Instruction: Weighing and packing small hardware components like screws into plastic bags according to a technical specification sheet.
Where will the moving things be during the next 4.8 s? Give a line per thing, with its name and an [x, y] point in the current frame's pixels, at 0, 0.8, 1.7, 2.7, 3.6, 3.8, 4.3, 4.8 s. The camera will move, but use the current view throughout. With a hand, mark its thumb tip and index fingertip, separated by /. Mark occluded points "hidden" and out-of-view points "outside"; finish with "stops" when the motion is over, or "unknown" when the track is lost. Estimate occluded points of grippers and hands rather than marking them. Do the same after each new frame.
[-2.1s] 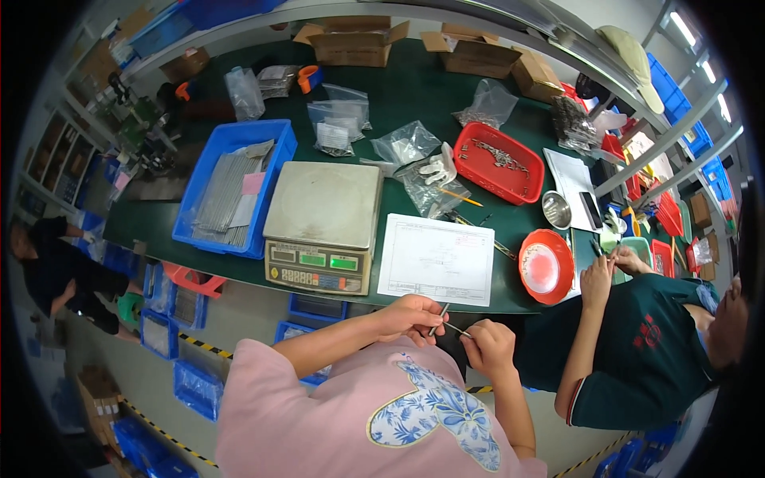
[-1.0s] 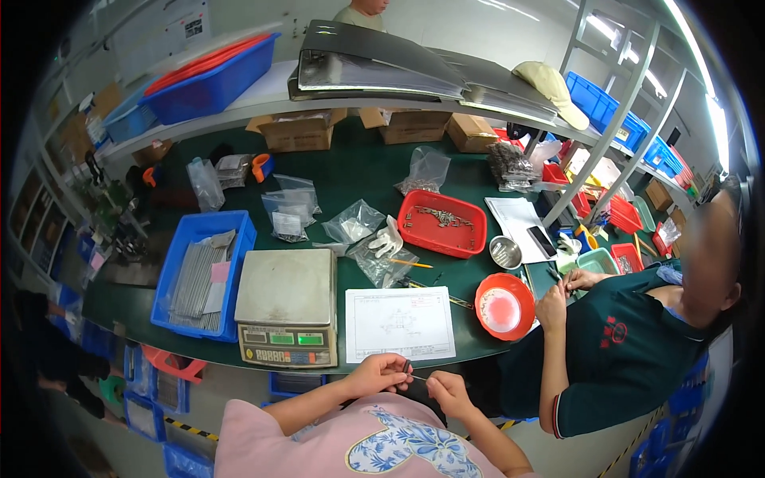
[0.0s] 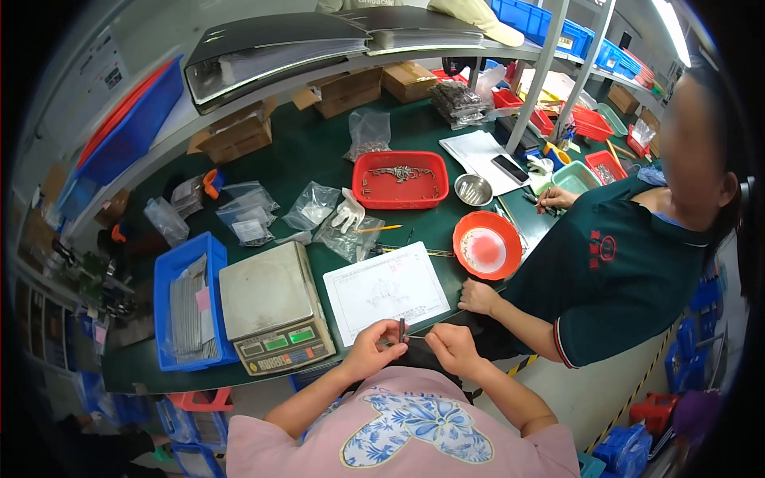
thin metal pin: [417, 337] [417, 327] [431, 345] [366, 377] [352, 351] [358, 354] [356, 350] [352, 350]
short dark metal sleeve: [402, 329] hidden hidden hidden [334, 359] [340, 361] [340, 356] [335, 353]
left hand: [402, 348]/[406, 330] [399, 328]/[407, 323] [413, 351]/[424, 328] [351, 369]/[357, 378] [338, 345]/[334, 354] [347, 347]/[339, 356] [344, 344]/[338, 352] [340, 341]/[341, 347]
right hand: [427, 338]/[436, 345] [431, 316]/[439, 336] [439, 336]/[450, 354] [374, 375]/[378, 371] [357, 354]/[364, 354] stops

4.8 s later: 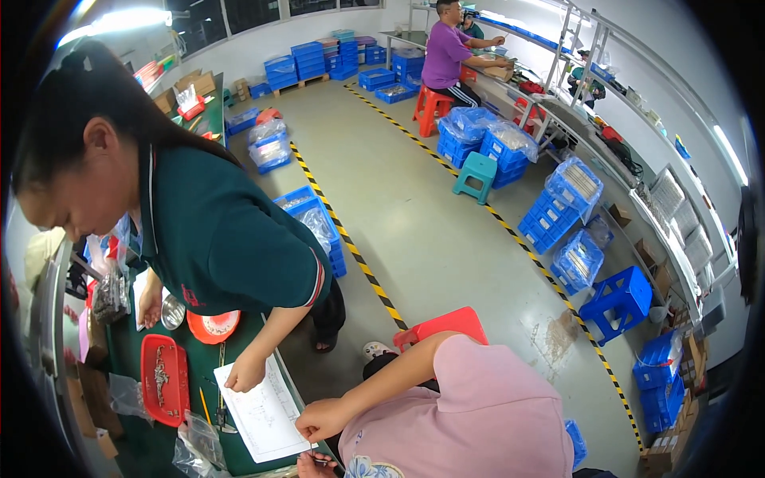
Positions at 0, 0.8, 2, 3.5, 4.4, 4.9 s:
thin metal pin: [311, 448] [314, 449] [325, 443] [354, 463] hidden hidden
short dark metal sleeve: [320, 461] [324, 463] [335, 461] [363, 477] [298, 399] [275, 361]
left hand: [306, 458]/[314, 456] [307, 458]/[319, 460] [318, 457]/[329, 452] [350, 477]/[358, 469] [289, 439]/[290, 432] [300, 428]/[296, 439]
right hand: [307, 442]/[314, 436] [311, 446]/[314, 440] [326, 438]/[326, 435] [272, 386]/[270, 382] [270, 421]/[272, 420] [278, 356]/[282, 358]

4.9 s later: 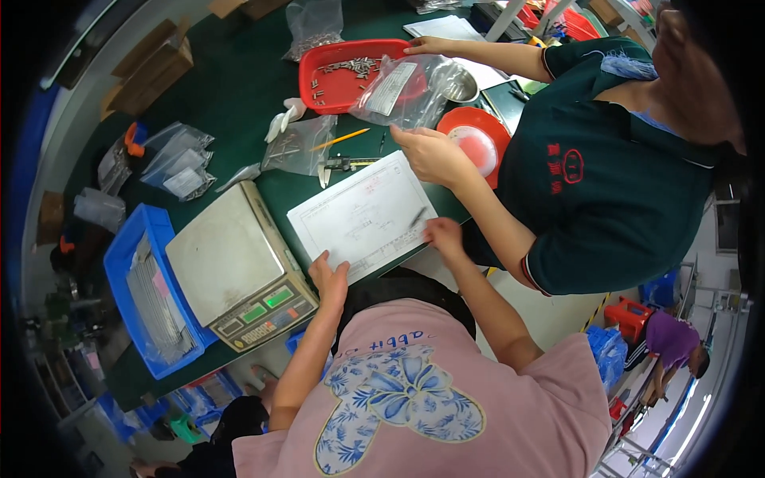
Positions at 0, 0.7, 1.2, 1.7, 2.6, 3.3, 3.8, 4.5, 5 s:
short dark metal sleeve: [418, 217] [385, 208] [357, 201] [325, 188] hidden hidden hidden hidden hidden
clear zip bag of metal pins: [300, 146] [300, 146] [300, 146] [297, 171] [283, 142] [255, 198] [257, 211] [285, 219] [284, 215]
left hand: [347, 262]/[327, 251] [339, 262]/[319, 257] [337, 194]/[328, 191] [301, 187]/[299, 188] [266, 145]/[263, 138] [261, 197]/[261, 195] [242, 195]/[238, 192] [290, 215]/[289, 208] [285, 216]/[284, 213]
right hand: [425, 223]/[423, 227] [452, 194]/[457, 197] [369, 205]/[367, 209] [336, 186]/[337, 189] [349, 208]/[342, 204] [297, 178]/[284, 172] [303, 199]/[305, 184] [309, 209]/[310, 206] [298, 211]/[301, 206]

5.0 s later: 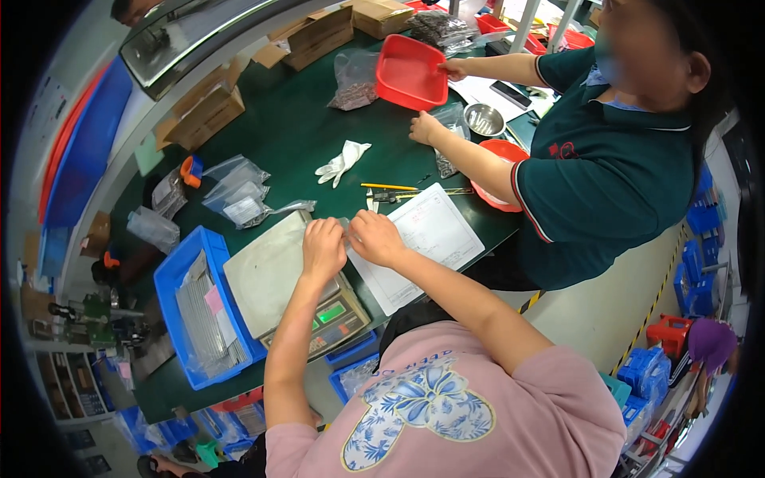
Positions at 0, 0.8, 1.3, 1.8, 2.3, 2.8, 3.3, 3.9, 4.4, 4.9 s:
clear zip bag of metal pins: [345, 229] [343, 229] [331, 232] [326, 238] [315, 236] [296, 224] [298, 224] [304, 232] [319, 237] [322, 238]
left hand: [342, 239]/[341, 236] [340, 237]/[339, 234] [315, 235]/[313, 233] [290, 246]/[289, 243] [300, 236]/[300, 230] [296, 238]/[296, 236] [290, 233]/[293, 228] [301, 235]/[300, 235] [299, 230]/[299, 229] [276, 286]/[262, 270]
right hand: [354, 236]/[356, 231] [351, 236]/[351, 233] [350, 227]/[351, 224] [374, 226]/[378, 222] [335, 239]/[337, 235] [308, 232]/[309, 230] [314, 232]/[314, 227] [325, 233]/[325, 229] [351, 236]/[356, 234] [351, 237]/[359, 227]

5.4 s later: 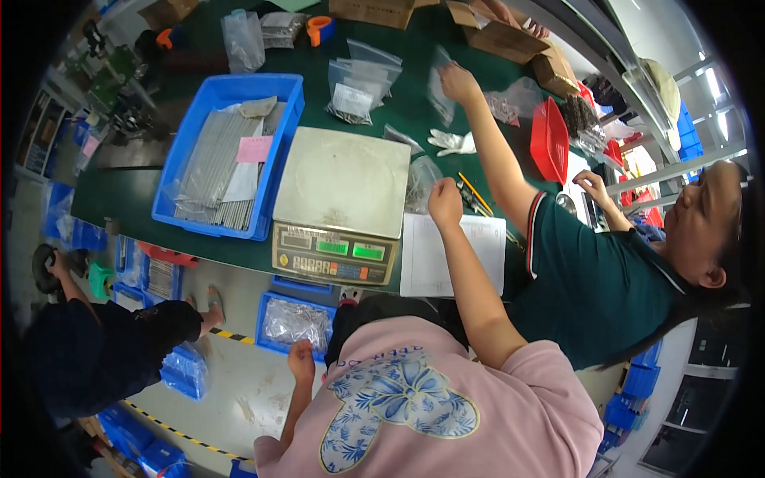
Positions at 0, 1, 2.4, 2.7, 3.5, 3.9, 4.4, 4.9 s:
clear zip bag of metal pins: [423, 185] [447, 184] [634, 325] stops
labeled zip bag of screws: [441, 90] [441, 90] [441, 90] [441, 90] [441, 90] [556, 223] [574, 213] [598, 285]
left hand: [305, 345]/[306, 342] [289, 360]/[292, 357] [275, 308]/[278, 314] [272, 320]/[272, 317] [410, 317]/[410, 312] [535, 201]/[551, 199] [575, 198]/[569, 199] [580, 267]/[574, 273]
right hand: [435, 185]/[438, 186] [439, 199]/[444, 190] [428, 316]/[425, 310] outside outside [480, 338]/[478, 331] [494, 367]/[492, 365] [552, 291]/[559, 279]

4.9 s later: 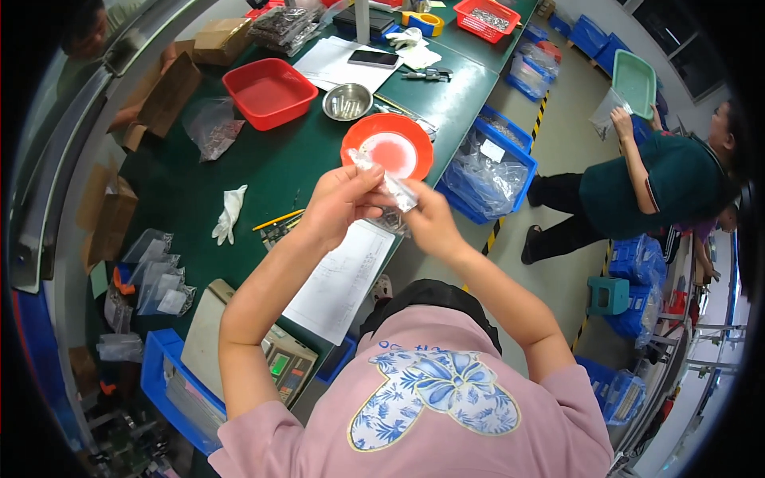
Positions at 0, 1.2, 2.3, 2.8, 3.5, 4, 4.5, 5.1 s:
labeled zip bag of screws: [385, 182] [435, 223] [479, 181] [492, 163] [454, 111] [435, 119] stops
technical specification sheets: [337, 281] [337, 281] [317, 275] [334, 280] [338, 289] [336, 301] [335, 302] [342, 288]
left hand: [371, 169]/[378, 177] [470, 224]/[473, 233] [316, 318]/[301, 340] [329, 331]/[318, 335] [338, 349]/[333, 345] [344, 352]/[331, 357] [346, 353]/[319, 366] [355, 347]/[333, 340]
right hand: [395, 210]/[391, 186] [478, 238]/[472, 229] [501, 171]/[496, 174] [510, 153]/[513, 159] [471, 88]/[472, 93] [371, 100]/[368, 88] [354, 79]/[353, 83] [350, 56]/[345, 60]

